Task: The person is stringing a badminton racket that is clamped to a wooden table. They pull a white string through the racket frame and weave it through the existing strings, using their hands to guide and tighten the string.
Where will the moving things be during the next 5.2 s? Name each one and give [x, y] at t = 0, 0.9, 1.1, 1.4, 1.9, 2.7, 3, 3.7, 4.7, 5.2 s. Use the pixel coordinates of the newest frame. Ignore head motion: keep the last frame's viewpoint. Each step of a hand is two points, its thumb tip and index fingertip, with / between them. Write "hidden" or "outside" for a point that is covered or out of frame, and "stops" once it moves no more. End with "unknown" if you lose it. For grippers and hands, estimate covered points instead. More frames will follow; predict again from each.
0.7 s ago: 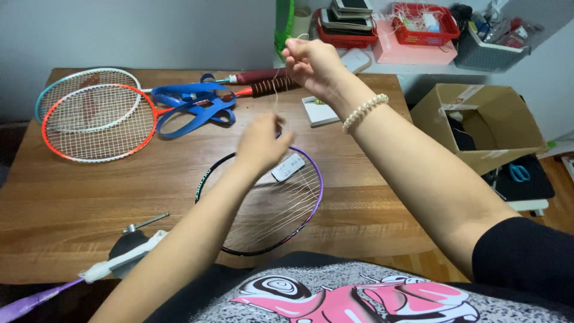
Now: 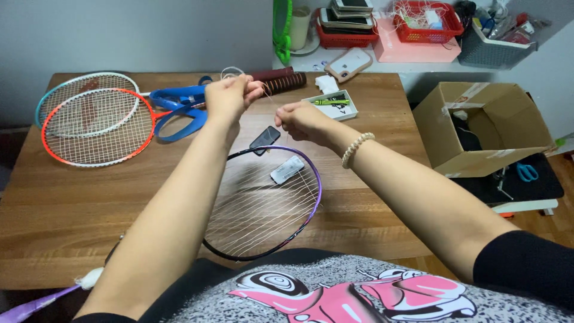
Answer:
white racket string: [267, 95] [239, 91] [222, 73] [262, 84] [240, 93] [237, 98] [271, 106] [288, 84] [266, 91] [264, 72]
left hand: [246, 76]/[254, 80] [195, 56]/[207, 55] [180, 50]/[193, 60] [294, 118]/[296, 124] [178, 52]/[170, 48] [194, 53]/[197, 47] [264, 98]/[269, 110] [276, 114]/[282, 119] [245, 101]/[257, 101] [248, 103]/[252, 105]
right hand: [276, 114]/[278, 126] [269, 104]/[262, 112] [274, 90]/[275, 98] [270, 43]/[266, 57] [277, 121]/[274, 128] [277, 120]/[276, 131] [281, 115]/[282, 117] unknown

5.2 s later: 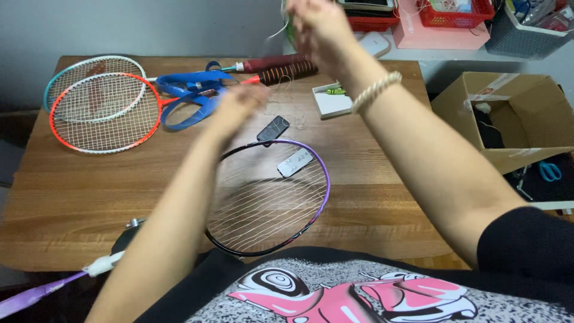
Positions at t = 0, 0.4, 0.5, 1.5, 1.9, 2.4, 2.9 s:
white racket string: [274, 58] [264, 73] [241, 85] [275, 99] [276, 91] [248, 83] [279, 66]
left hand: [256, 91]/[260, 93] [237, 47]/[249, 53] [196, 31]/[191, 16] [279, 106]/[285, 109] [275, 97]/[281, 94] [192, 34]/[207, 34] [271, 86]/[278, 85]
right hand: [298, 5]/[290, 18] [272, 70]/[272, 78] [271, 99]/[269, 113] [283, 101]/[281, 123] [277, 87]/[285, 110] [285, 104]/[289, 114] [292, 30]/[289, 52]

